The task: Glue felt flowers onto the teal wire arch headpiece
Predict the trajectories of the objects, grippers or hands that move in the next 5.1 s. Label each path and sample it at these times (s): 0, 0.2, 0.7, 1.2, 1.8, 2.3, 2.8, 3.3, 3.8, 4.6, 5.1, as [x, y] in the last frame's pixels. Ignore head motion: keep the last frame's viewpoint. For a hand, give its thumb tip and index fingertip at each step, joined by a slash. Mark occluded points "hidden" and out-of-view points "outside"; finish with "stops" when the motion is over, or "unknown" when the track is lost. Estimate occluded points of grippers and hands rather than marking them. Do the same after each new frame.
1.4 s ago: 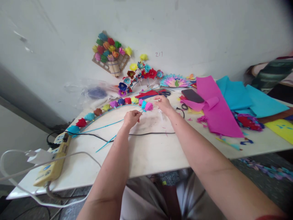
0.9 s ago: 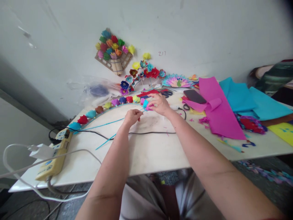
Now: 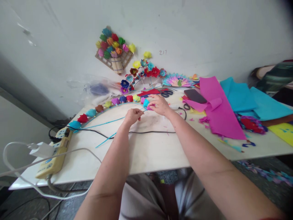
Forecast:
pink flower on a teal stem: [150, 107] [149, 107] [150, 107] [150, 107] [149, 104] [147, 100] [148, 100] [148, 100] [147, 103] [149, 105] [149, 107]
left hand: [143, 112]/[143, 115] [144, 112]/[143, 115] [144, 112]/[143, 115] [144, 112]/[144, 115] [142, 111]/[141, 113] [140, 108]/[140, 109] [141, 108]/[141, 108] [141, 109]/[141, 109] [141, 110]/[141, 114] stops
right hand: [150, 107]/[148, 107] [148, 108]/[147, 108] [150, 106]/[149, 106] [150, 107]/[148, 107] [156, 101]/[153, 100] unknown

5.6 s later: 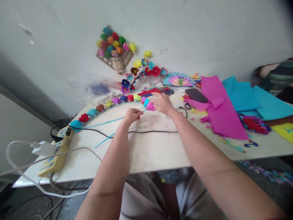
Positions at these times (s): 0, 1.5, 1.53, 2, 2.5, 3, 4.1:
pink flower on a teal stem: [150, 107] [147, 105] [147, 105] [145, 102] stops
white hot glue gun: hidden [167, 99] [166, 98] [166, 94] [163, 97] [162, 98] [161, 99]
left hand: [144, 112]/[144, 115] [140, 112]/[140, 114] [140, 112]/[140, 114] [139, 111]/[139, 112] stops
right hand: [154, 105]/[150, 103] [168, 104]/[170, 102] [167, 103]/[170, 102] [163, 101]/[165, 103] [162, 105]/[164, 107] [160, 106]/[165, 108] [159, 108]/[164, 108]

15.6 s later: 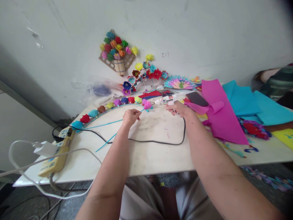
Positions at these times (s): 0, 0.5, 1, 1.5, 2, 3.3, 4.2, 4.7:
pink flower on a teal stem: [146, 105] [146, 104] [147, 105] [146, 105] [147, 105] [146, 103] [139, 108] [132, 97]
white hot glue gun: [167, 99] [164, 100] [164, 99] [167, 98] [163, 107] [163, 110] hidden hidden
left hand: [141, 113]/[140, 114] [140, 112]/[140, 113] [140, 113]/[140, 113] [139, 112]/[139, 112] [138, 112]/[138, 111] [135, 106]/[136, 106] [153, 104]/[152, 102] [144, 108]/[143, 103]
right hand: [165, 108]/[169, 109] [162, 109]/[167, 110] [162, 108]/[166, 109] [164, 105]/[167, 106] [166, 109]/[166, 106] [166, 105]/[167, 104] [156, 101]/[153, 97] [157, 101]/[155, 99]

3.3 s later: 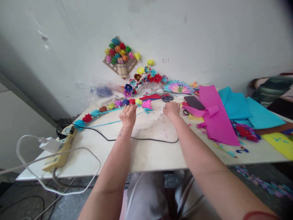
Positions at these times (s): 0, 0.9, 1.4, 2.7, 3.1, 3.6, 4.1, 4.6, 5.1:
pink flower on a teal stem: [147, 105] [139, 109] [134, 99] [135, 108] [135, 106] [136, 105] [132, 109] [137, 105] [139, 107]
left hand: [136, 107]/[137, 108] [153, 105]/[152, 103] [145, 109]/[144, 105] [132, 107]/[135, 106] [126, 112]/[131, 111] [140, 111]/[142, 111] [142, 110]/[142, 111] [145, 110]/[145, 109] [144, 110]/[143, 108]
right hand: [165, 107]/[166, 107] [156, 103]/[153, 100] [156, 103]/[155, 101] [155, 111]/[155, 110] [156, 111]/[156, 112] [155, 113]/[156, 112] [151, 114]/[151, 113] [151, 110]/[149, 108] [153, 110]/[155, 115]

